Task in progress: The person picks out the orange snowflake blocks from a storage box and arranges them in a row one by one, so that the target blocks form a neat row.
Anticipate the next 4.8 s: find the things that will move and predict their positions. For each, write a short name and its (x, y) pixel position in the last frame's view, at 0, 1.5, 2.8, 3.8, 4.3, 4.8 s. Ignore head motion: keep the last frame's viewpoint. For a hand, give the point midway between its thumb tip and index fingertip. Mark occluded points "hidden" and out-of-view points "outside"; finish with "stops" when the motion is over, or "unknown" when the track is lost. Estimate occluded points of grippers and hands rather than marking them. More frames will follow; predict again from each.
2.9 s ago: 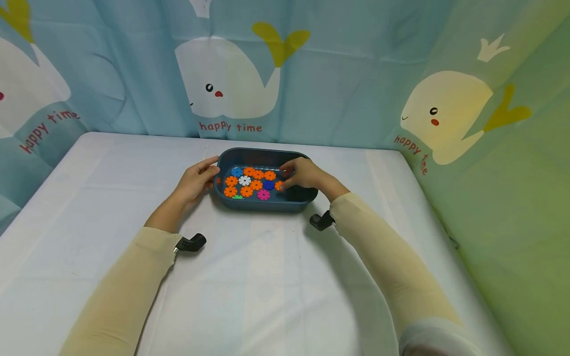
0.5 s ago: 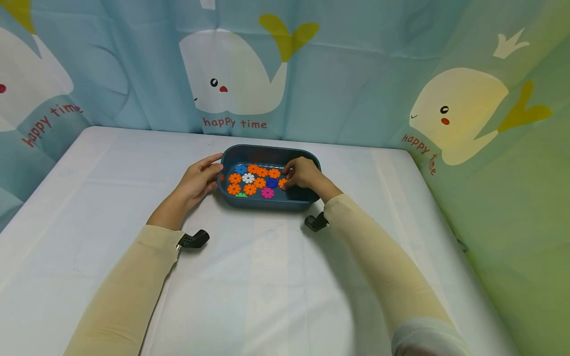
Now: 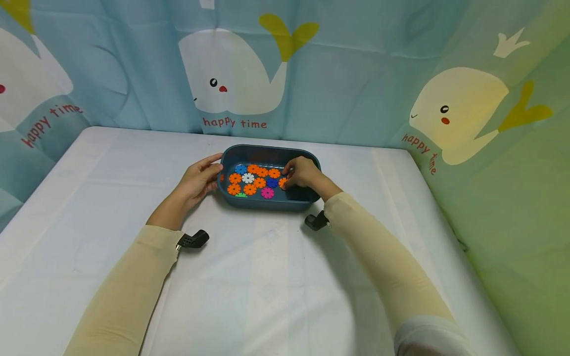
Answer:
orange snowflake block: (283, 183) (285, 183) (289, 181) (296, 174) (299, 172) (303, 169)
right hand: (294, 182) (297, 183) (301, 178) (309, 172) (312, 170) (315, 166)

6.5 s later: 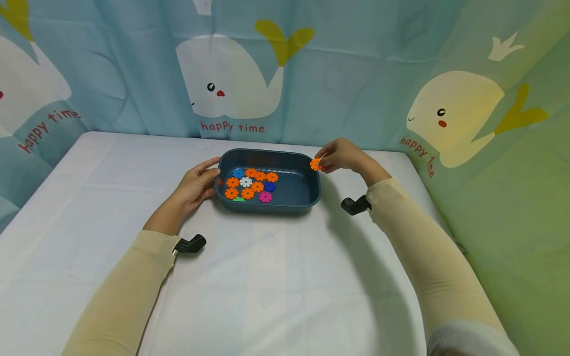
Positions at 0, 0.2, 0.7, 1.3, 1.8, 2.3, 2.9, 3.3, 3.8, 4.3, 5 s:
orange snowflake block: (316, 164) (317, 164) (320, 163) (322, 163) (325, 167) (326, 172) (327, 176) stops
right hand: (328, 162) (330, 161) (333, 160) (335, 159) (338, 165) (340, 169) (341, 173) (340, 174) (340, 175) (340, 171) (320, 161)

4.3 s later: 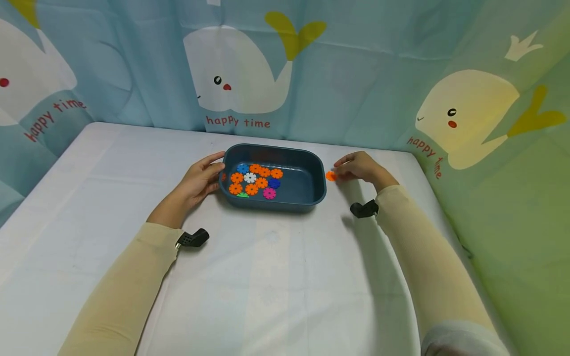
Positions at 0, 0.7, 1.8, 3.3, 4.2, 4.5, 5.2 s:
right hand: (346, 169) (327, 159) (295, 162) (289, 169) stops

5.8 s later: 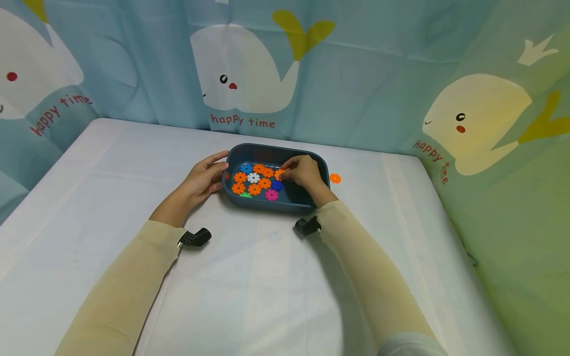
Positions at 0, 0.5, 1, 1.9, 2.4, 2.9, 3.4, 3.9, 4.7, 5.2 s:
orange snowflake block: (280, 174) (280, 175) (281, 176) (282, 176) (285, 174) (290, 172) (297, 171) (304, 168) (317, 165) (328, 163)
right hand: (292, 173) (293, 173) (293, 173) (295, 173) (298, 172) (303, 169) (310, 168) (317, 165) (331, 161) (341, 159)

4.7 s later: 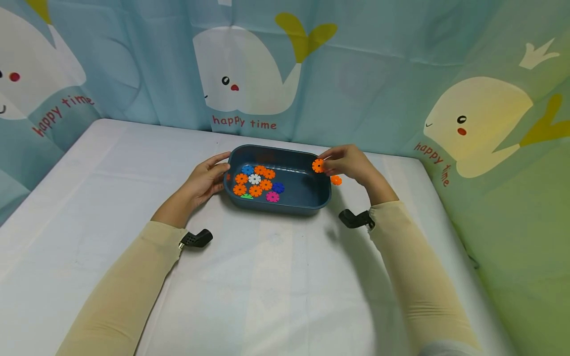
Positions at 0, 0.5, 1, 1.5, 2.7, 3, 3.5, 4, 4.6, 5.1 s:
orange snowflake block: (319, 166) (330, 165) (340, 166) (345, 170) (349, 179) stops
right hand: (332, 162) (343, 160) (354, 162) (359, 166) (363, 176) (363, 176) (364, 178) (364, 179) (361, 170) (332, 160)

